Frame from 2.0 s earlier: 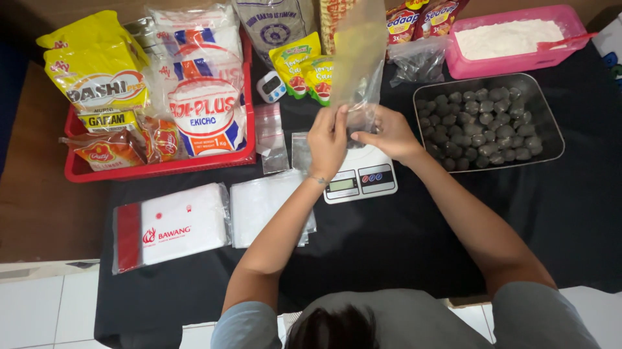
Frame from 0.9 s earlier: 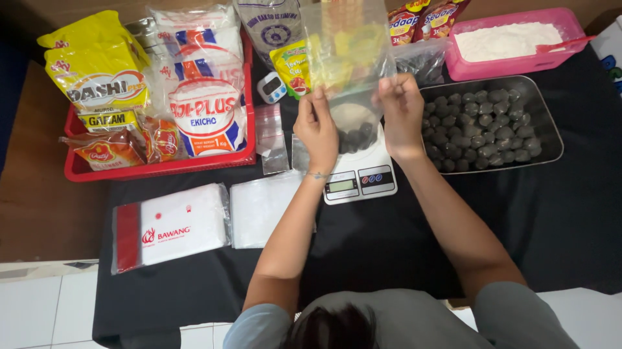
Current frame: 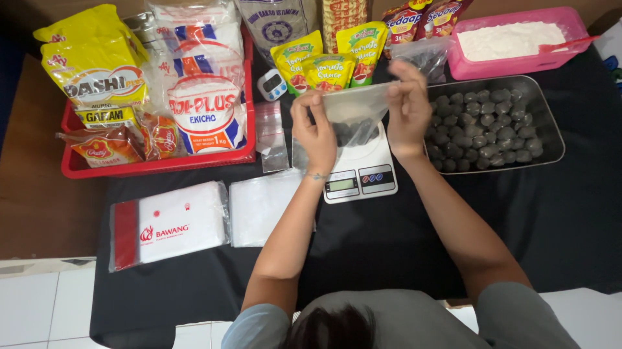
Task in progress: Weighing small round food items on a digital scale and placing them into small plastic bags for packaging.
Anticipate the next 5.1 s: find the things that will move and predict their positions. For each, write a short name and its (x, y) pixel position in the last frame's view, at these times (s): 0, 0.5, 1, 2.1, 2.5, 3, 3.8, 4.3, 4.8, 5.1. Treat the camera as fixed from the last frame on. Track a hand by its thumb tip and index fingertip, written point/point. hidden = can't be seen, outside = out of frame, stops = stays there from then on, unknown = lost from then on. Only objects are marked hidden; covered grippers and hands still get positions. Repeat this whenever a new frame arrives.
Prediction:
clear plastic bag of dark balls: (354, 118) (351, 105) (350, 101) (357, 108) (357, 108) (357, 110) (358, 102) (366, 106) stops
left hand: (314, 100)/(321, 101) (347, 100)/(341, 96) (350, 93)/(347, 97) (319, 79)/(325, 88) (313, 84)/(324, 92) (321, 84)/(323, 84) (322, 84)/(322, 79) (346, 103)/(352, 96) (345, 106)/(340, 91) (340, 104)/(340, 89)
right hand: (393, 88)/(388, 93) (358, 94)/(362, 86) (363, 89)/(362, 88) (393, 73)/(392, 78) (395, 71)/(395, 76) (388, 81)/(394, 72) (399, 82)/(404, 64) (401, 79)/(387, 82) (387, 94)/(392, 80) (391, 91)/(396, 71)

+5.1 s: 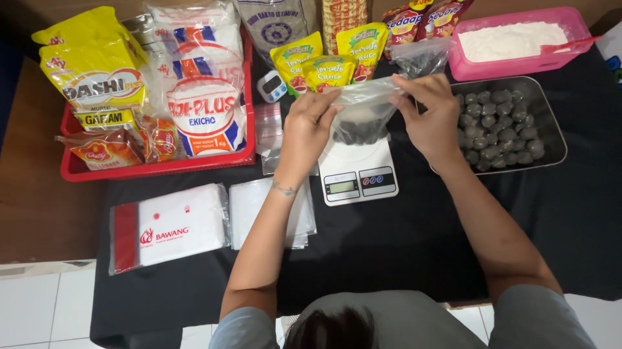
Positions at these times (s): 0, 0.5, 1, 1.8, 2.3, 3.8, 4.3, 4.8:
clear plastic bag of dark balls: (363, 113) (361, 121) (362, 120) (359, 125) (357, 124) (357, 129) (356, 131) (361, 119)
left hand: (340, 108)/(340, 93) (334, 103)/(336, 101) (327, 103)/(336, 101) (338, 109)/(338, 107) (324, 106)/(334, 103) (339, 126)/(341, 118) (336, 121)/(334, 122) (336, 107)/(333, 111)
right hand: (391, 95)/(396, 75) (393, 93)/(397, 96) (398, 90)/(393, 91) (382, 105)/(385, 101) (388, 99)/(383, 96) (372, 123)/(373, 112) (371, 117)/(376, 116) (382, 99)/(386, 100)

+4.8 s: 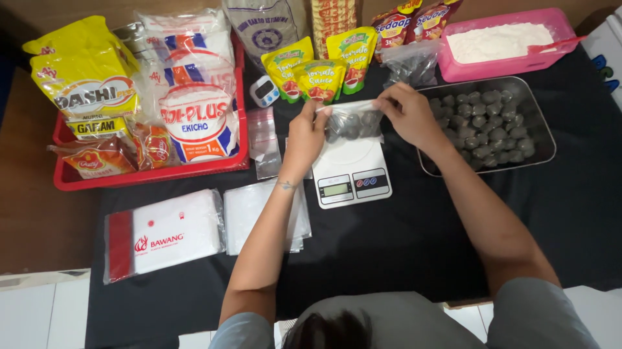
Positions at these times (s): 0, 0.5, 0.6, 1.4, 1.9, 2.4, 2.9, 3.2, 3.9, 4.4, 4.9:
clear plastic bag of dark balls: (353, 121) (374, 87) (383, 81) (411, 81) stops
metal tray of dark balls: (482, 126) (473, 126) (473, 126) (473, 156) (464, 163) stops
left hand: (327, 110)/(325, 113) (346, 76)/(345, 81) (355, 70)/(355, 74) (389, 67)/(394, 67) (391, 74)/(397, 74) (387, 76)/(386, 76) (385, 74)/(388, 75) (386, 72)/(389, 73) (297, 155)/(297, 140) (288, 197)/(270, 173) (272, 191)/(269, 188)
right hand: (374, 100)/(377, 102) (509, 96)/(524, 86) (521, 104)/(532, 99) (533, 135)/(529, 148) (522, 141)/(518, 150) (488, 93)/(494, 81) (448, 67)/(437, 71) (443, 60)/(441, 59) (522, 132)/(518, 128) (548, 165)/(549, 158) (539, 164)/(539, 158)

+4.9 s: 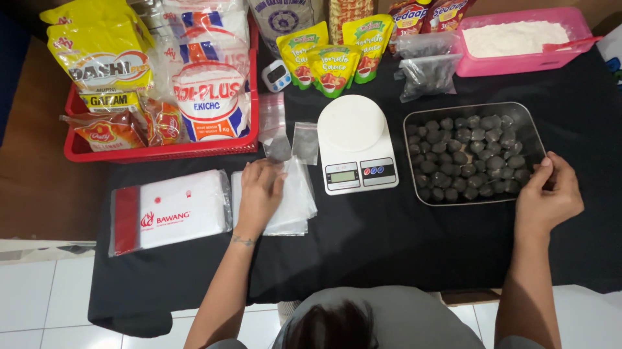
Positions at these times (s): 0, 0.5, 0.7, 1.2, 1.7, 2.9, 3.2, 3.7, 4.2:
empty clear plastic bag: (282, 192) (280, 183) (274, 176) (277, 134) (388, 174) (421, 103) (404, 115) (370, 121) (374, 150)
left hand: (282, 176)/(279, 173) (264, 171)/(262, 172) (254, 166)/(249, 158) (279, 89)/(269, 95) (415, 141)/(406, 130) (296, 91)/(307, 82) (399, 127)/(400, 76) (357, 79)/(358, 81) (379, 94)/(386, 92)
right hand: (551, 161)/(550, 155) (554, 161)/(554, 155) (558, 158)/(556, 152) (599, 102)/(592, 80) (440, 105)/(444, 106) (568, 24)/(574, 38) (418, 76)/(419, 83) (419, 87)/(430, 85) (385, 105)/(388, 99)

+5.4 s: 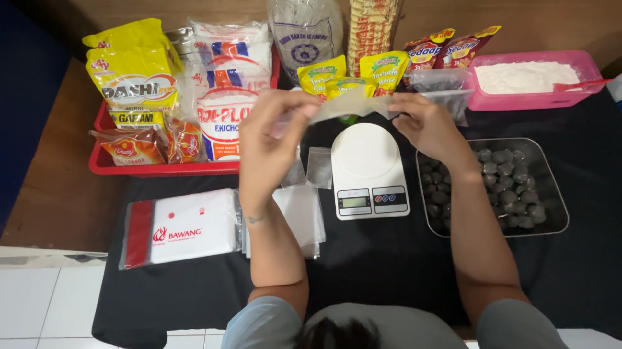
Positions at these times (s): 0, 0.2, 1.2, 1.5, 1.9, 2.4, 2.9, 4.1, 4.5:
empty clear plastic bag: (348, 109) (345, 118) (350, 135) (375, 117) (402, 114) (431, 146) (417, 148) (443, 131) (419, 167)
left hand: (315, 105)/(318, 99) (353, 111)/(354, 107) (237, 81)/(241, 84) (254, 81)/(257, 83) (311, 95)/(296, 73) (402, 134)/(404, 127) (349, 139)/(328, 149) (314, 155)/(302, 155) (393, 156)/(392, 99)
right hand: (396, 120)/(388, 107) (397, 124)/(394, 105) (440, 141)/(438, 134) (490, 93)/(496, 91) (505, 68)/(500, 72) (461, 92)/(461, 101) (542, 72)/(546, 82) (590, 64)/(592, 75) (457, 113)/(459, 112)

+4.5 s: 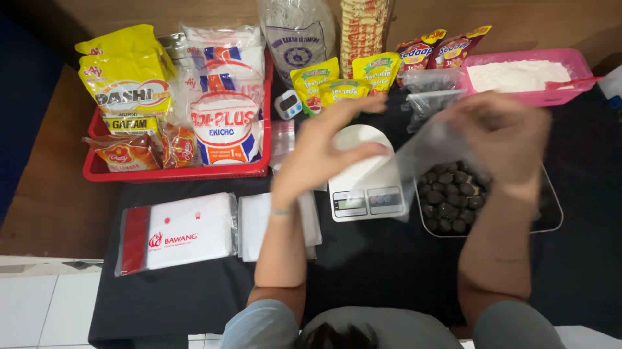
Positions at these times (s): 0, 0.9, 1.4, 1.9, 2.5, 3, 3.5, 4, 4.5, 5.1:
empty clear plastic bag: (413, 165) (383, 161) (393, 168) (361, 141) (397, 95) (408, 104) (372, 144) (388, 130) (381, 119) (378, 118)
left hand: (385, 154)/(382, 98) (368, 112)/(367, 102) (391, 120)/(393, 96) (288, 79)/(290, 78) (301, 98)/(305, 97) (317, 119)/(317, 108) (405, 115)/(408, 100) (380, 112)/(383, 106) (358, 101)/(363, 95) (348, 95)/(354, 91)
right hand: (449, 111)/(451, 109) (409, 117)/(412, 118) (388, 134)/(392, 131) (391, 129)/(390, 129) (489, 73)/(491, 69) (482, 77)/(483, 63) (400, 113)/(398, 110) (398, 113)/(395, 107) (413, 108)/(408, 107) (398, 104)/(395, 101)

